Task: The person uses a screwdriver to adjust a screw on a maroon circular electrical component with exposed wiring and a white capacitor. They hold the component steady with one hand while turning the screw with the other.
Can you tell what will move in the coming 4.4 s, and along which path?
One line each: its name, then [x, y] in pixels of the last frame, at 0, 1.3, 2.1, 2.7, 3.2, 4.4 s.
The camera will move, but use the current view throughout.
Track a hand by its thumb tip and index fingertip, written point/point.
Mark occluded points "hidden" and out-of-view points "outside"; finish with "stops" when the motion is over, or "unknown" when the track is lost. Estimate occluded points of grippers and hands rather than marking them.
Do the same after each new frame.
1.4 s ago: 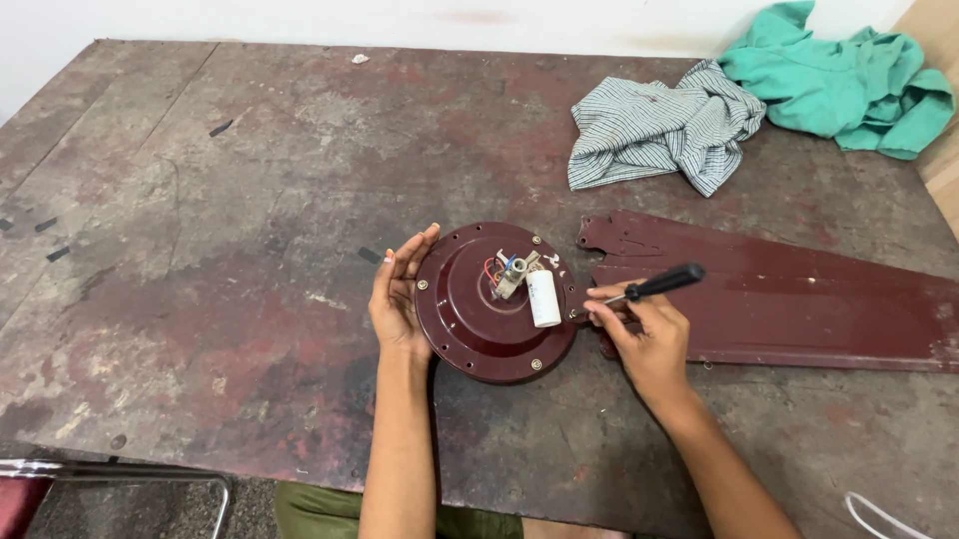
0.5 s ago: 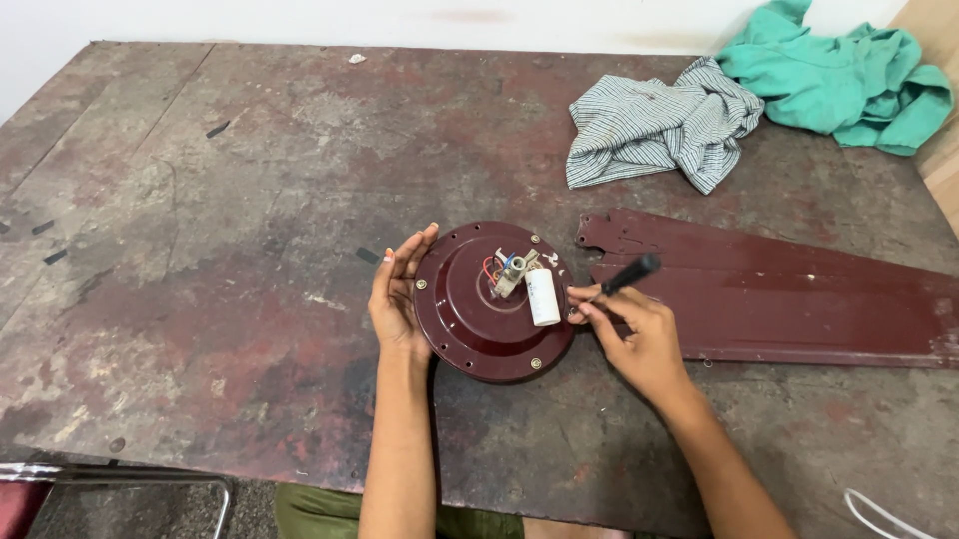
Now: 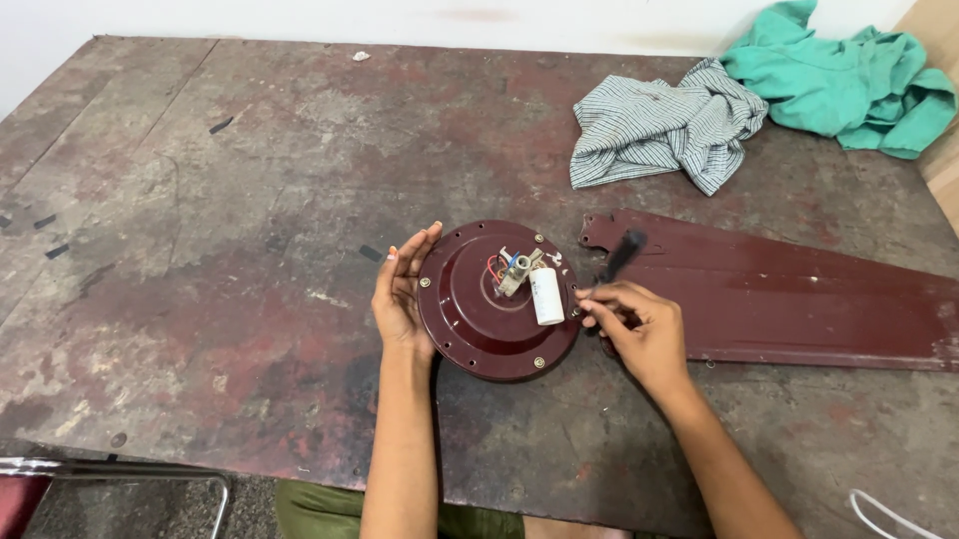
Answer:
black-handled screwdriver: [608, 273] [612, 289] [607, 270] [624, 282] [625, 286] [641, 294]

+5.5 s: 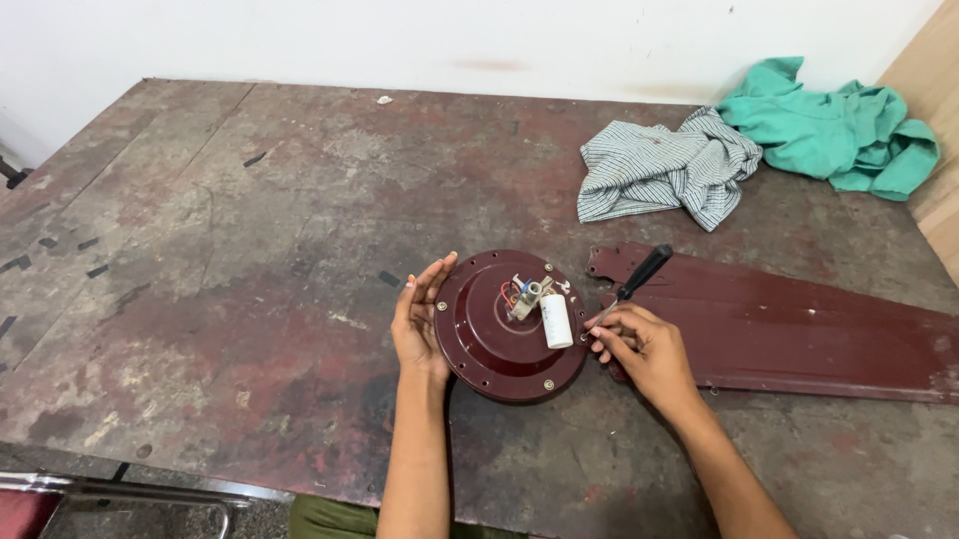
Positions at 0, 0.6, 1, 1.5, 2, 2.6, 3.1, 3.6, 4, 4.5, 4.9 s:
black-handled screwdriver: [625, 292] [622, 296] [617, 306] [623, 291] [620, 295] [620, 303] [623, 295] [624, 297] [625, 314] [626, 308] [634, 297]

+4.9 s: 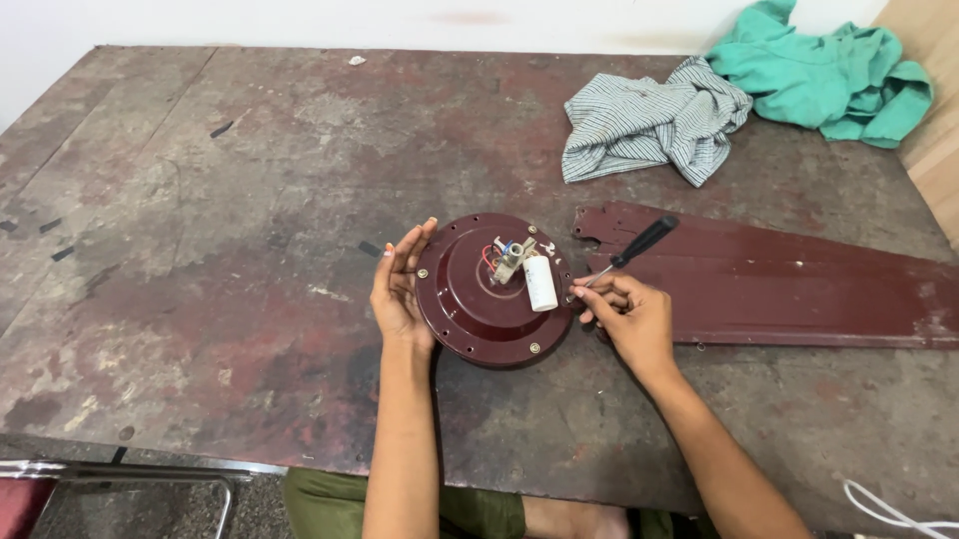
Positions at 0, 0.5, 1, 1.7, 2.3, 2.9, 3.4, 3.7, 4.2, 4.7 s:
black-handled screwdriver: [622, 259] [626, 259] [613, 249] [610, 270] [605, 275] [609, 277] [617, 257] [619, 270] [615, 252] [624, 268]

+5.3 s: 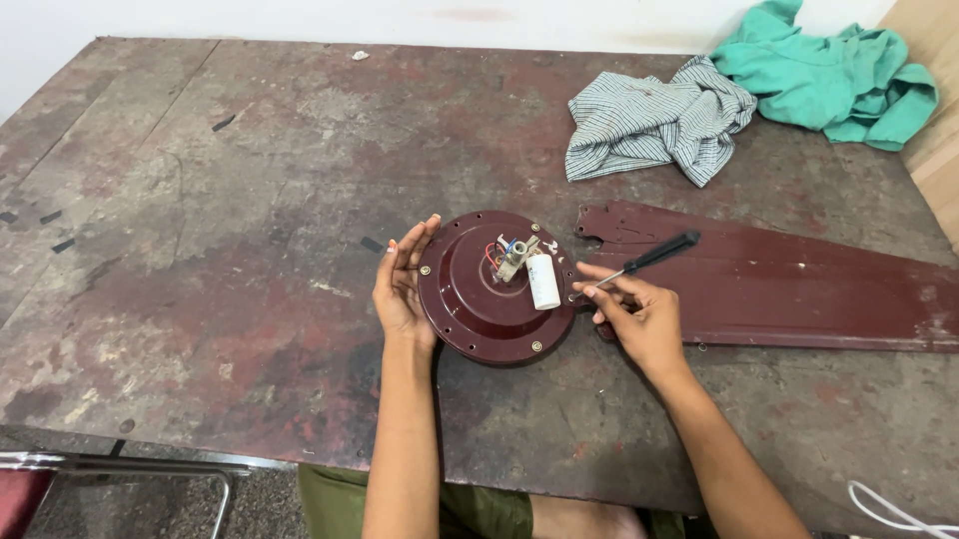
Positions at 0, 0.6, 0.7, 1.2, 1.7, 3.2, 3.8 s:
black-handled screwdriver: [634, 265] [638, 267] [641, 269] [646, 275] [626, 298] [596, 302] [598, 303]
right hand: [591, 290]/[584, 268] [597, 284]/[584, 269] [599, 285]/[590, 276] [604, 289]/[612, 239] [607, 279]/[596, 268] [571, 304]/[594, 297] [572, 305]/[593, 299]

